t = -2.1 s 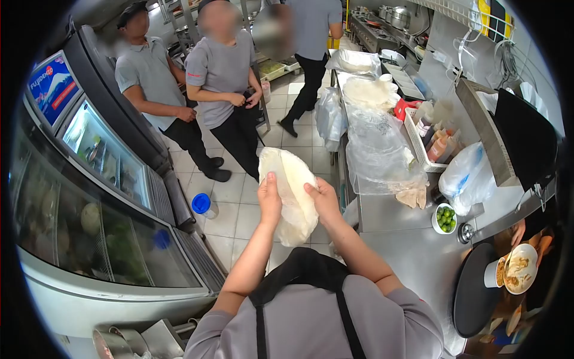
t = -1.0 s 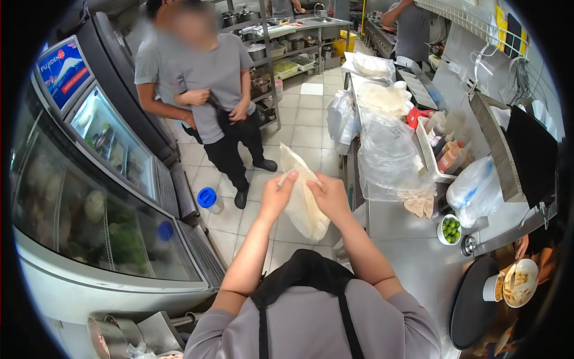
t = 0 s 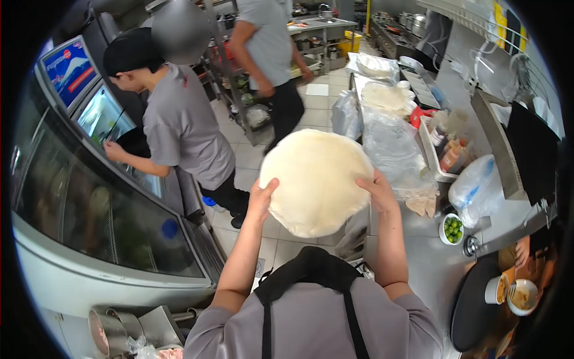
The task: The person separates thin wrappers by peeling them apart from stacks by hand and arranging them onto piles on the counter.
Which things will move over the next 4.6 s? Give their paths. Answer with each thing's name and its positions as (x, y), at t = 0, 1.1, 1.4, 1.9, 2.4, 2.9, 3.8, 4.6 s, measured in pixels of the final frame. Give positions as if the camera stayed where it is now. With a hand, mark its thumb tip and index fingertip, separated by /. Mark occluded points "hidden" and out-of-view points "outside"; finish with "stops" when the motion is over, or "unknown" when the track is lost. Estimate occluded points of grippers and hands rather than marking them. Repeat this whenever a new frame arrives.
stack of round wrappers: (317, 182) (277, 202) (283, 201) (283, 194) (287, 187) (285, 184) (281, 172) (282, 172)
thin translucent wrapper: hidden (247, 182) (252, 193) (251, 203) (253, 201) (260, 212) (251, 219) (266, 207)
left hand: (277, 180)/(279, 173) (272, 181)/(262, 183) (257, 176)/(254, 180) (238, 172)/(240, 175) (242, 174)/(240, 178) (255, 171)/(254, 175) (232, 182)/(236, 184) (255, 189)/(258, 190)
right hand: (357, 179)/(352, 166) (283, 190)/(282, 185) (289, 187)/(287, 183) (301, 180)/(297, 176) (310, 172)/(307, 166) (303, 176)/(303, 175) (320, 161)/(317, 158) (319, 166)/(318, 160)

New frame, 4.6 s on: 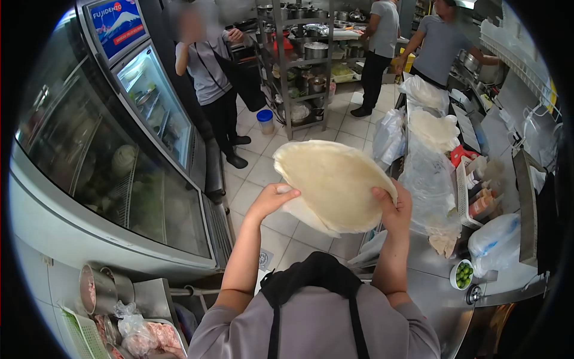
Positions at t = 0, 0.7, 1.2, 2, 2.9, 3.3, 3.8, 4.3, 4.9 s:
stack of round wrappers: (335, 185) (379, 178) (356, 215) (427, 188) (425, 184) (424, 187) (422, 187) (428, 187) (429, 185)
thin translucent wrapper: (303, 212) (252, 206) (264, 205) (374, 192) (473, 182) (456, 190) (458, 190) (432, 195) hidden
left hand: (298, 191)/(298, 193) (255, 193)/(254, 195) (265, 178)/(270, 176) (376, 195)/(386, 192) (406, 173)/(407, 170) (403, 171)/(404, 167) (402, 179)/(400, 184) (404, 171)/(405, 177) (408, 177)/(410, 177)
right hand: (374, 189)/(373, 182) (404, 177)/(401, 174) (372, 196)/(369, 199) (432, 214)/(443, 211) (491, 165)/(492, 164) (495, 178)/(500, 173) (445, 180)/(441, 171) (410, 175)/(410, 178) (411, 172)/(416, 177)

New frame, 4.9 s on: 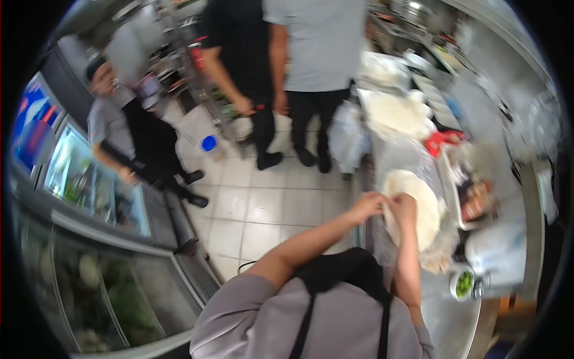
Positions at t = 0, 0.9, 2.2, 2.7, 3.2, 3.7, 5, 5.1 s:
stack of round wrappers: (413, 208) (411, 211) (413, 202) (408, 204) (412, 212) (439, 195) (422, 163) (421, 164)
thin translucent wrapper: hidden hidden (418, 209) (416, 211) (420, 219) (451, 211) (421, 171) (418, 173)
left hand: (384, 206)/(386, 203) (388, 199)/(387, 203) (390, 193)/(397, 194) (403, 184)/(405, 183) (411, 188)/(408, 187) (435, 173)/(434, 171) (401, 156)/(402, 156) (400, 157)/(399, 157)
right hand: (388, 200)/(394, 202) (391, 202)/(396, 204) (420, 202)/(421, 208) (409, 187)/(414, 186) (421, 201)/(423, 207) (462, 201)/(460, 203) (405, 157)/(409, 159) (402, 156)/(408, 161)

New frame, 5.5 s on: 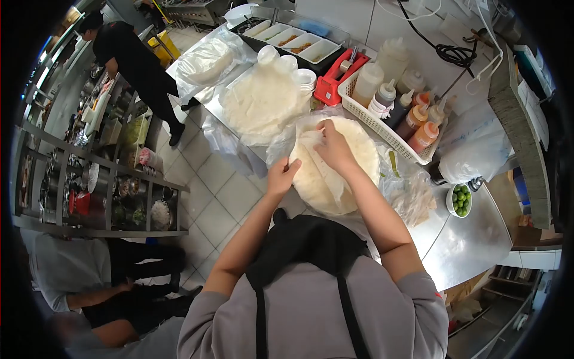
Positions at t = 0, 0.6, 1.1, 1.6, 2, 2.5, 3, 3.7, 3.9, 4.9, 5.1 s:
stack of round wrappers: (334, 165) (332, 165) (322, 160) (331, 161) stops
thin translucent wrapper: (332, 163) (337, 165) (378, 153) (419, 159) (404, 164) (247, 134) (177, 203) (231, 98) (228, 105) (256, 104) (256, 104)
left hand: (298, 163)/(297, 165) (298, 140)/(291, 151) (284, 142)/(281, 152) (292, 141)/(288, 148) (318, 163)/(304, 124) (166, 112)/(231, 101) (92, 152)/(102, 147) (199, 79)/(209, 47) (192, 92)/(210, 74) (282, 150)/(278, 155) (289, 153)/(285, 158)
right hand: (315, 146)/(321, 130) (319, 147)/(324, 143) (399, 132)/(405, 133) (476, 161)/(477, 152) (423, 108)/(422, 107) (212, 51)/(216, 67) (104, 146)/(131, 152) (183, 69)/(193, 65) (178, 69)/(189, 65) (285, 173)/(292, 168) (295, 171)/(299, 168)

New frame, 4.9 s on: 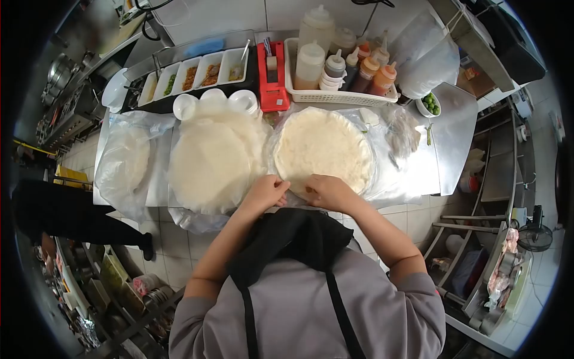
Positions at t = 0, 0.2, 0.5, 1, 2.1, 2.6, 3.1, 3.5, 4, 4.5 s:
stack of round wrappers: (323, 153) (323, 153) (323, 153) (319, 156) (311, 156) stops
thin translucent wrapper: hidden hidden hidden hidden hidden hidden hidden (358, 155) (352, 161) (351, 167)
left hand: (288, 184)/(285, 190) (297, 181)/(293, 187) (323, 178)/(318, 175) (367, 160)/(360, 158) (357, 149)/(351, 152) (350, 145)/(350, 149) (350, 142)/(352, 149) (359, 163)/(352, 159) (351, 157)/(345, 160) (347, 162)/(344, 169)
right hand: (310, 200)/(311, 191) (319, 191)/(319, 186) (376, 154)/(375, 152) (371, 149)/(367, 143) (360, 148)/(357, 149) (361, 148)/(361, 151) (363, 149)/(360, 147) (362, 148)/(360, 143) (360, 150)/(362, 140) (352, 139)/(355, 132)

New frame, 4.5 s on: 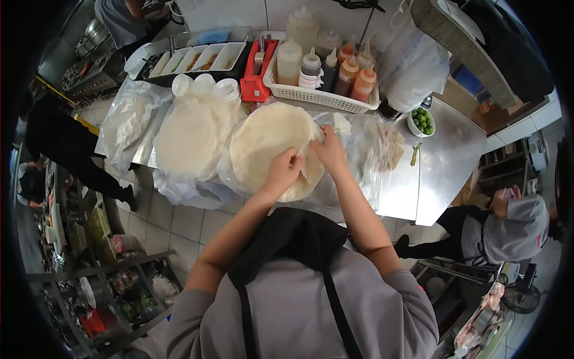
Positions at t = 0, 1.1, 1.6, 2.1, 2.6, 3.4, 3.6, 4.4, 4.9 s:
stack of round wrappers: (276, 150) (284, 154) (287, 154) (299, 149) (310, 144) (313, 141) (327, 138) (364, 131) (393, 123)
thin translucent wrapper: (305, 163) (300, 163) (281, 164) (280, 157) (289, 147) (277, 142) (268, 137) (315, 159) (311, 155)
left hand: (301, 157)/(297, 163) (292, 147)/(294, 153) (286, 117)/(276, 117) (277, 119)/(270, 126) (280, 128)/(281, 137) (259, 103)/(257, 116) (234, 110)/(237, 121) (289, 115)/(279, 102) (296, 115)/(282, 133)
right hand: (315, 137)/(322, 132) (306, 125)/(310, 115) (301, 122)/(309, 123) (323, 122)/(322, 121) (330, 102)/(337, 100) (350, 109)/(345, 106) (373, 112)/(367, 109) (403, 116)/(399, 116) (456, 118)/(447, 115)

